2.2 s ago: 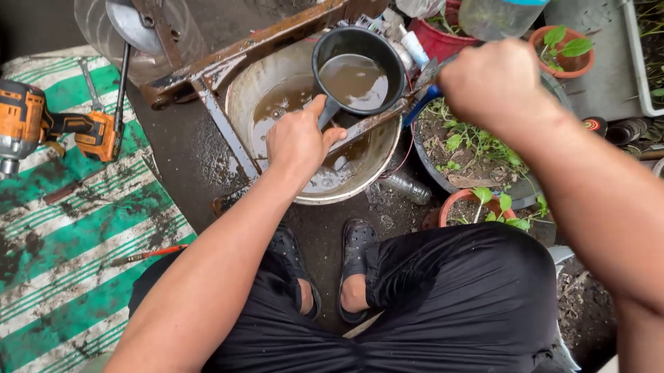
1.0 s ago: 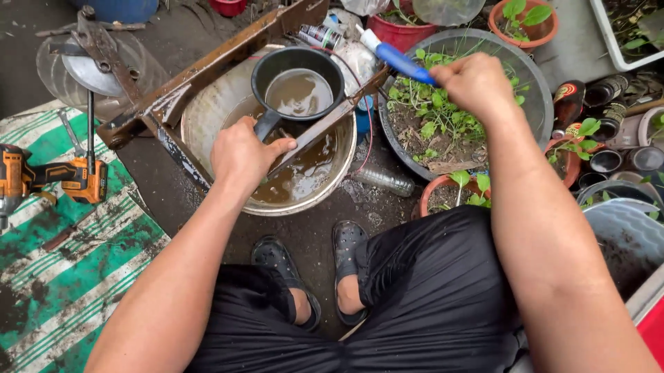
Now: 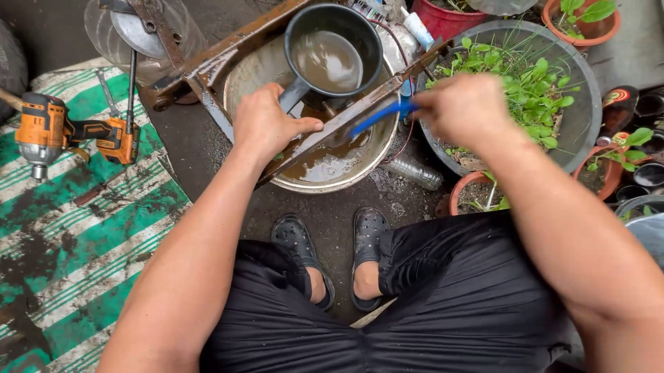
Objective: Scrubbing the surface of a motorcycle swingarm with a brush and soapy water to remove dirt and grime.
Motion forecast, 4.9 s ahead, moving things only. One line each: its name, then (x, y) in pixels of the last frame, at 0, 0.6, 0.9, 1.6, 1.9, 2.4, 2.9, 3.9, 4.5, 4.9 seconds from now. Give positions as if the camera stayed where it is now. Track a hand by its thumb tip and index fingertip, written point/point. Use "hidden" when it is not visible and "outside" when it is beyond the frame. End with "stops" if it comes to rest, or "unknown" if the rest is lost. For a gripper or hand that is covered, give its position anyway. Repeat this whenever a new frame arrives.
black plastic water dipper: (332, 52) (324, 38) (323, 36) (321, 37) (320, 36) (318, 33) (323, 26) (298, 39) (248, 61) (239, 68)
blue scrub brush: (384, 114) (400, 85) (405, 77) (392, 82) (400, 76) (357, 105) (394, 86) (369, 94) (329, 108) (307, 121)
left hand: (319, 125)/(284, 106) (319, 111)/(275, 78) (322, 108)/(278, 80) (319, 110)/(276, 79) (318, 108)/(276, 81) (311, 79)/(282, 95) (292, 63)/(262, 73) (274, 71)/(244, 79) (228, 101)/(195, 97) (215, 101)/(181, 91)
right hand: (416, 111)/(418, 108) (422, 88)/(440, 90) (432, 81)/(452, 82) (421, 82)/(448, 83) (423, 79)/(454, 82) (381, 106)/(400, 102) (415, 89)/(436, 90) (408, 81)/(418, 88) (353, 106)/(375, 99) (326, 121)/(345, 106)

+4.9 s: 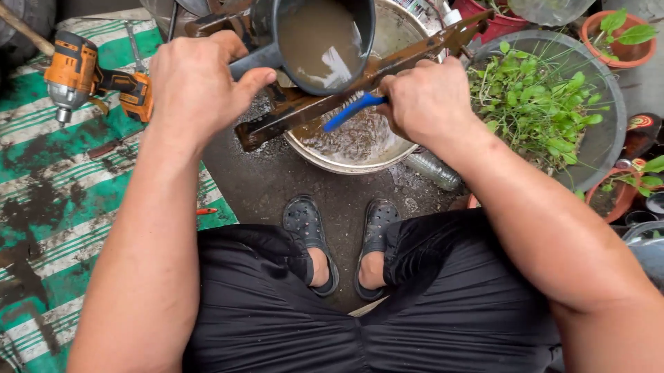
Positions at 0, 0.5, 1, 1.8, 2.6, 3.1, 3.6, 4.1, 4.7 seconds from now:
black plastic water dipper: (319, 41) (266, 22) (229, 78) (190, 107) (172, 260) (134, 276) stops
blue scrub brush: (355, 108) (396, 96) (363, 120) (389, 110) (391, 89) (406, 86) (374, 93) (350, 93) (256, 145)
rusty motorcycle swingarm: (348, 91) (348, 91) (348, 91) (348, 91) (348, 91) (348, 91) (352, 82) stops
left hand: (272, 74)/(239, 58) (208, 54)/(182, 73) (193, 104)/(146, 97) (142, 140)/(84, 130) (173, 294)/(191, 317) (188, 167)/(191, 158) (276, 89)/(249, 140) (258, 103)/(259, 107) (278, 104)/(252, 103)
right hand: (374, 110)/(396, 98) (428, 99)/(443, 93) (386, 121)/(407, 115) (420, 119)/(429, 109) (418, 92)/(428, 82) (431, 92)/(452, 97) (395, 99)/(417, 99) (371, 98)/(406, 101) (277, 148)/(296, 134)

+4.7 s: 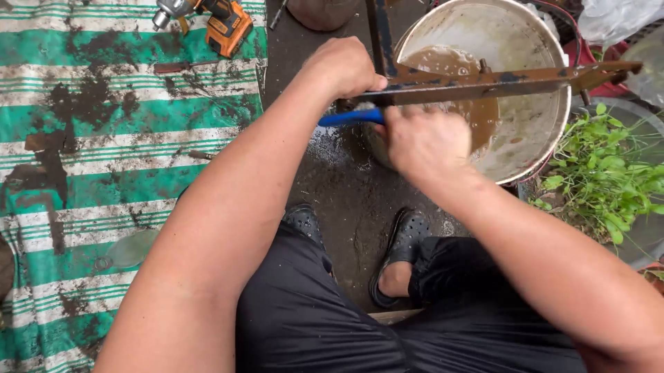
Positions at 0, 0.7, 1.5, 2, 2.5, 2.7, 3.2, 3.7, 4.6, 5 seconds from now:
blue scrub brush: (353, 117) (363, 105) (382, 104) (372, 96) (381, 116) (374, 106) (373, 103) (383, 105) (438, 5) outside
rusty motorcycle swingarm: (472, 85) (526, 78) (468, 80) (467, 82) (476, 80) (477, 73) (474, 78) (466, 42) (415, 42) (418, 30)
left hand: (388, 84)/(356, 72) (377, 6)/(415, 40) (376, 24)/(361, 82) (375, 20)/(357, 80) (406, 38)/(357, 95) (407, 48)/(353, 79) (409, 60)/(347, 95) (401, 64)/(357, 101) (378, 126)/(360, 95) (353, 124)/(343, 86)
right hand: (375, 127)/(394, 120) (407, 101)/(414, 119) (389, 142)/(381, 163) (373, 122)/(359, 154) (380, 134)/(365, 155) (373, 126)/(353, 155) (373, 121)/(352, 151) (382, 130)/(361, 154) (440, 69)/(432, 65) (476, 43)/(473, 31)

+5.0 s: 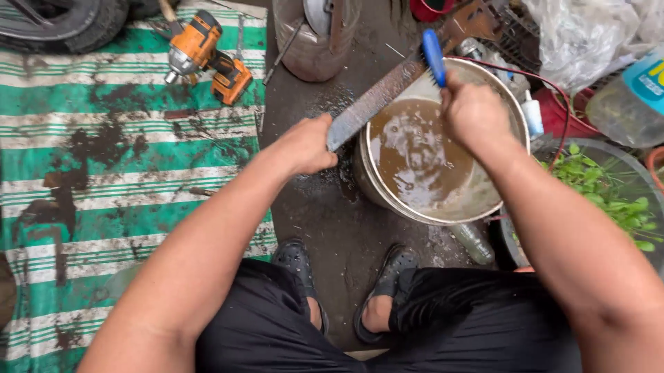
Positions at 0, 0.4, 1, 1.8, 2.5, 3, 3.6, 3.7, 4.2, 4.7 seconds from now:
blue scrub brush: (435, 58) (437, 48) (438, 48) (340, 119) (344, 119) (387, 89) (338, 131) (393, 91) (403, 87) (349, 104)
rusty motorcycle swingarm: (394, 83) (392, 82) (394, 82) (400, 78) stops
left hand: (336, 164)/(328, 131) (337, 160)/(329, 112) (334, 158)/(329, 114) (314, 73)/(305, 111) (300, 92)/(312, 115) (301, 92)/(304, 111) (299, 93)/(307, 115) (299, 92)/(307, 113) (297, 92)/(312, 112) (298, 93)/(313, 113)
right hand: (443, 95)/(442, 85) (453, 82)/(443, 83) (444, 81)/(453, 59) (356, 119)/(382, 129) (369, 118)/(390, 130) (409, 88)/(439, 114) (350, 122)/(383, 145) (408, 92)/(447, 111) (425, 93)/(455, 115) (371, 102)/(405, 128)

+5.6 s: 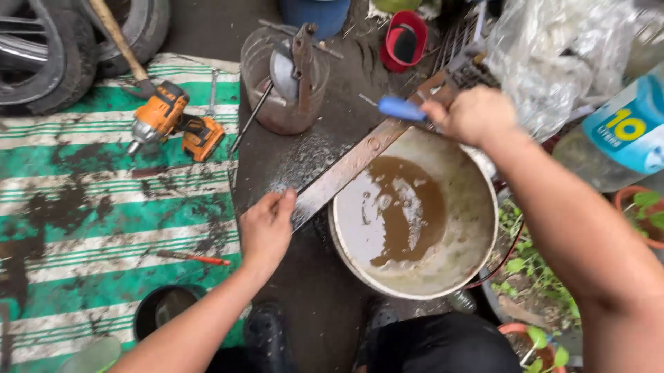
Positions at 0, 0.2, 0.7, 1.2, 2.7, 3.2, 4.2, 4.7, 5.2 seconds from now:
blue scrub brush: (404, 110) (447, 92) (440, 68) (457, 80) (446, 67) (469, 93) (473, 90) (449, 99) (459, 100)
left hand: (290, 190)/(289, 206) (302, 203)/(293, 205) (296, 201)/(289, 201) (296, 207)/(289, 208) (303, 208)/(294, 208) (294, 204)/(289, 204) (292, 199)/(286, 201) (292, 198)/(289, 193) (287, 193)/(285, 189)
right hand: (423, 104)/(458, 121) (462, 100)/(489, 124) (457, 80)/(474, 99) (474, 82)/(498, 111) (469, 67)/(489, 85) (488, 91)/(508, 118) (494, 91)/(507, 126) (465, 106)/(476, 129) (477, 108)/(494, 133)

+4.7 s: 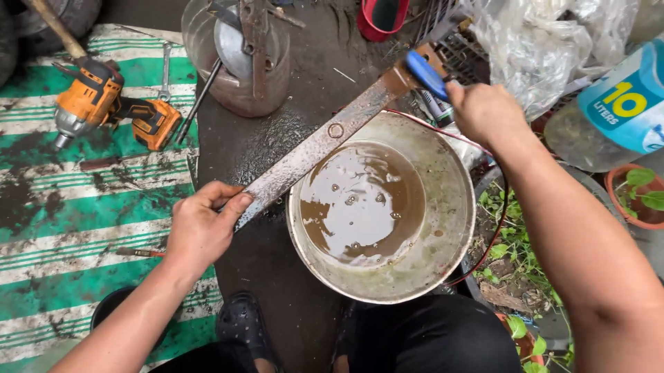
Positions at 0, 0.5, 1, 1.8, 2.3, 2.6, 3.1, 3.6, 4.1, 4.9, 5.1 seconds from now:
blue scrub brush: (428, 77) (439, 78) (422, 86) (430, 84) (426, 86) (459, 64) (325, 112) (386, 96) (369, 102) (404, 129) (424, 124)
rusty motorcycle swingarm: (326, 139) (322, 131) (326, 133) (338, 133) (347, 125) (343, 123) (333, 129) (338, 121) (339, 119) (357, 88) (357, 88)
left hand: (247, 195)/(244, 190) (241, 190)/(239, 186) (242, 185)/(242, 186) (256, 180)/(252, 193) (264, 166)/(261, 182) (255, 157)/(239, 191) (241, 144)/(249, 183) (244, 143)/(253, 179) (249, 144)/(235, 179) (49, 297)/(63, 302) (132, 333)/(102, 338)
right hand: (446, 85)/(459, 110) (458, 88)/(478, 116) (441, 94)/(457, 111) (456, 75)/(485, 79) (448, 90)/(458, 92) (478, 66)/(491, 83) (343, 106)/(369, 123) (402, 96)/(436, 120) (380, 96)/(434, 121) (423, 148)/(430, 153) (441, 141)/(450, 148)

